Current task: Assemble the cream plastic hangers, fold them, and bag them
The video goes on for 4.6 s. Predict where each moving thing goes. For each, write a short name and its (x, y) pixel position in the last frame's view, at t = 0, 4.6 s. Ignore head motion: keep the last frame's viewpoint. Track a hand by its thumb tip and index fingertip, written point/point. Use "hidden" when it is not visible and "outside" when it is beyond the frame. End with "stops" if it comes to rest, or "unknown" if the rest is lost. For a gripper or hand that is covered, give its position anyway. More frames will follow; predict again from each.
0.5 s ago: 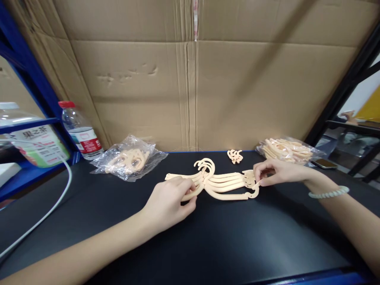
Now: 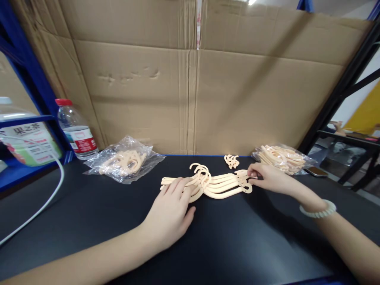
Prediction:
cream plastic hanger: (204, 188) (204, 178)

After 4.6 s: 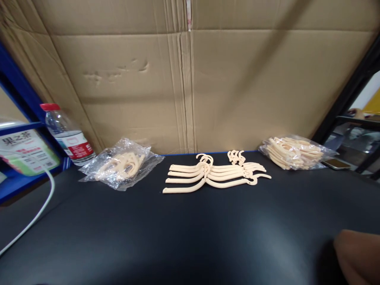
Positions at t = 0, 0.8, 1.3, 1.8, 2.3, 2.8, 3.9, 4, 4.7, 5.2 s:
cream plastic hanger: (205, 180) (205, 180) (205, 180) (205, 180) (205, 180) (209, 181) (231, 177) (232, 178) (230, 184) (228, 184)
cream hanger end piece: (231, 157) (231, 157) (232, 158) (229, 149) (178, 210) (155, 189) (156, 188) (157, 187) stops

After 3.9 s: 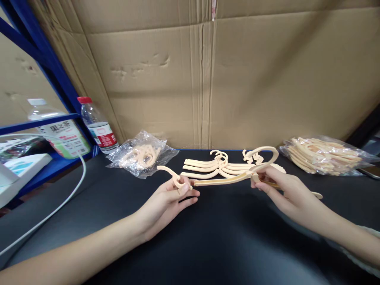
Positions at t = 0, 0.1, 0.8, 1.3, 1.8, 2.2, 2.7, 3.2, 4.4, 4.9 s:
cream plastic hanger: (249, 173) (252, 174) (250, 180) (248, 181) (246, 182) (245, 174) (239, 176) (229, 192) (230, 185) (230, 185)
cream hanger end piece: (175, 177) (175, 176) (179, 177) (177, 178) (172, 179) (170, 182) (175, 186) (156, 205) (162, 194) (162, 194)
left hand: (191, 183)/(189, 187) (192, 183)/(189, 187) (193, 188)/(189, 190) (194, 192)/(188, 193) (192, 193)/(182, 192) (189, 185)/(187, 186) (204, 242)/(224, 244) (204, 241)/(222, 220) (209, 234)/(218, 203) (208, 234)/(221, 210)
right hand: (257, 182)/(257, 187) (259, 181)/(255, 186) (256, 186)/(254, 193) (255, 189)/(253, 195) (254, 193)/(251, 195) (253, 185)/(245, 175) (249, 185)/(240, 176) (240, 199)/(229, 194) (271, 154)/(264, 154) (264, 163)/(251, 158)

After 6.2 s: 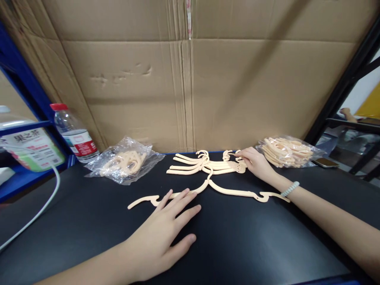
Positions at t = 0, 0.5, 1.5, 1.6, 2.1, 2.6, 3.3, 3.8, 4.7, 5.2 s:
cream plastic hanger: (202, 167) (202, 167) (202, 168) (202, 167) (205, 161) (225, 152) (227, 165) (230, 166) (211, 159) (212, 155)
cream hanger end piece: (239, 154) (245, 146) (185, 200) (184, 200) (183, 203) (156, 183) (157, 181) (160, 181) (149, 180) (145, 181)
left hand: (188, 233)/(202, 208) (190, 244)/(209, 219) (189, 200)/(192, 206) (192, 205)/(191, 206) (195, 219)/(191, 206) (170, 184)/(169, 186) (166, 188)/(163, 191) (168, 189)/(164, 193) (162, 186)/(151, 187) (190, 245)/(207, 247)
right hand: (243, 156)/(234, 157) (251, 147)/(245, 146) (233, 168)/(229, 165) (231, 172)/(227, 170) (233, 163)/(232, 165) (242, 161)/(241, 163) (243, 166)/(239, 167) (244, 166)/(240, 166) (238, 172)/(233, 172) (235, 176)/(234, 176)

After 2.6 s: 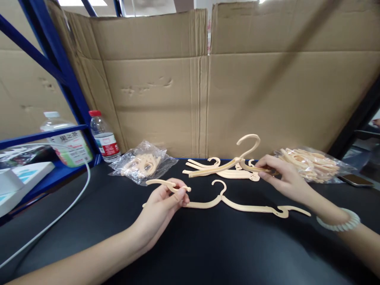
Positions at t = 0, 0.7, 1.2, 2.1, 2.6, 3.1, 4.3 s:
cream plastic hanger: (239, 160) (241, 174) (244, 174) (224, 166) (224, 162) (222, 195) (218, 189)
cream hanger end piece: (169, 185) (171, 184) (173, 184) (162, 182) (159, 183) (158, 202) (161, 194)
left hand: (188, 188)/(186, 190) (184, 191)/(181, 193) (185, 192)/(182, 196) (179, 189)/(170, 189) (207, 250)/(223, 256) (202, 258)/(220, 248) unknown
right hand: (258, 171)/(257, 173) (260, 176)/(256, 176) (261, 177)/(257, 176) (255, 182)/(249, 182) (251, 185)/(250, 186) (258, 214)/(256, 217) unknown

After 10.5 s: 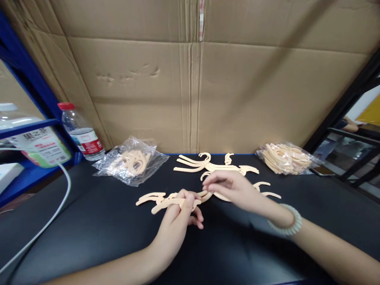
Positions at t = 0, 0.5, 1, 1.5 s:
cream plastic hanger: (205, 165) (206, 167) (224, 161) (227, 166)
cream hanger end piece: (175, 203) (166, 193) (151, 174) (158, 175)
left hand: (197, 192)/(201, 206) (194, 195)/(185, 196) (171, 174)/(167, 174) (172, 176)/(168, 182)
right hand: (209, 189)/(206, 189) (229, 173)/(228, 176) (240, 167)/(233, 164) (243, 169)/(236, 167)

